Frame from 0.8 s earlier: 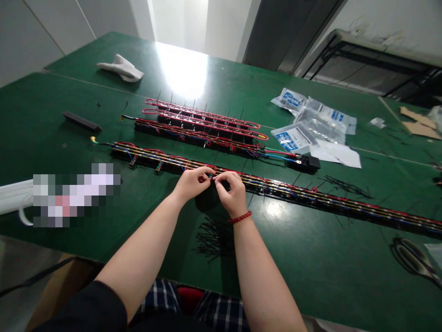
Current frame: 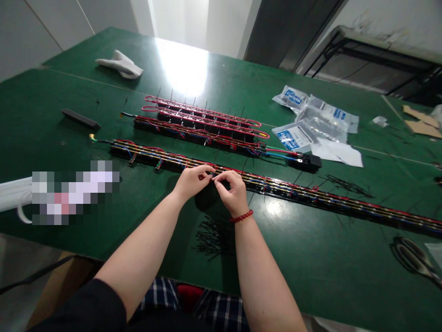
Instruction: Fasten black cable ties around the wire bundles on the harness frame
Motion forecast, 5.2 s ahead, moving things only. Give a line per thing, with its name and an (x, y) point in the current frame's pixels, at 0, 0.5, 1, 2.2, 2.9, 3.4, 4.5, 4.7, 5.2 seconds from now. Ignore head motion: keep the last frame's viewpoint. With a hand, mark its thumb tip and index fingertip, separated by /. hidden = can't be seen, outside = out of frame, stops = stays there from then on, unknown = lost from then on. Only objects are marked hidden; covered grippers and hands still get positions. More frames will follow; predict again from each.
left hand: (209, 176)/(214, 172) (210, 176)/(214, 169) (210, 176)/(213, 172) (210, 176)/(211, 174) (210, 175)/(210, 175) (210, 177)/(212, 173) (206, 171)/(206, 168) (196, 169)/(193, 159) (186, 171)/(188, 160)
right hand: (217, 180)/(216, 183) (217, 181)/(215, 183) (217, 181)/(215, 183) (214, 182)/(214, 184) (216, 182)/(215, 184) (217, 182)/(219, 175) (224, 176)/(228, 168) (226, 176)/(229, 170) (232, 182)/(234, 174)

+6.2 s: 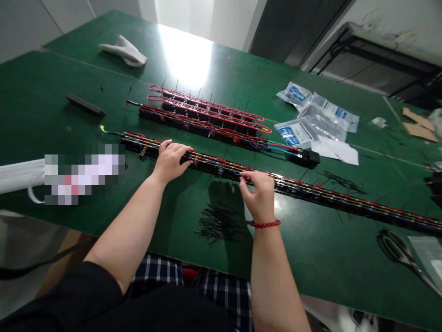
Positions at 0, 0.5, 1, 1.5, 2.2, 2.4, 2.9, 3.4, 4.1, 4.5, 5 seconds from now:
black cable tie: hidden hidden (218, 199) (227, 193) (213, 153) (211, 153) (207, 154) (203, 154) (199, 158) stops
left hand: (190, 160)/(193, 151) (191, 160)/(192, 151) (190, 159)/(193, 151) (189, 152)/(193, 151) (190, 153)/(194, 151) (190, 153)/(193, 151) (193, 149)/(195, 150) stops
right hand: (242, 178)/(239, 175) (222, 201)/(220, 201) (221, 200)/(219, 201) (229, 191)/(229, 191) (218, 146)/(221, 147) (216, 147)/(219, 149) (212, 152)/(215, 152) (208, 155)/(209, 155) (203, 160)/(201, 160) (201, 162)/(198, 163) (200, 161)/(198, 164)

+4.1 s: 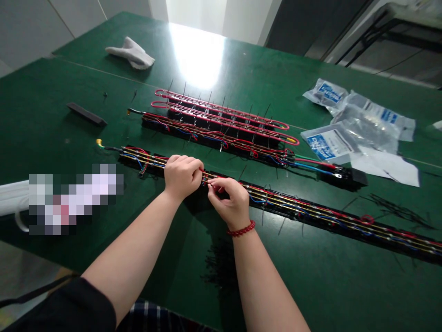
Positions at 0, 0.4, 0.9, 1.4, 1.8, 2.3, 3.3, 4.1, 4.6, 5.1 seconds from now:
right hand: (211, 186)/(208, 185) (209, 187)/(204, 189) (208, 186)/(205, 190) (207, 184)/(204, 188) (207, 181)/(205, 185) (211, 177)/(208, 179) stops

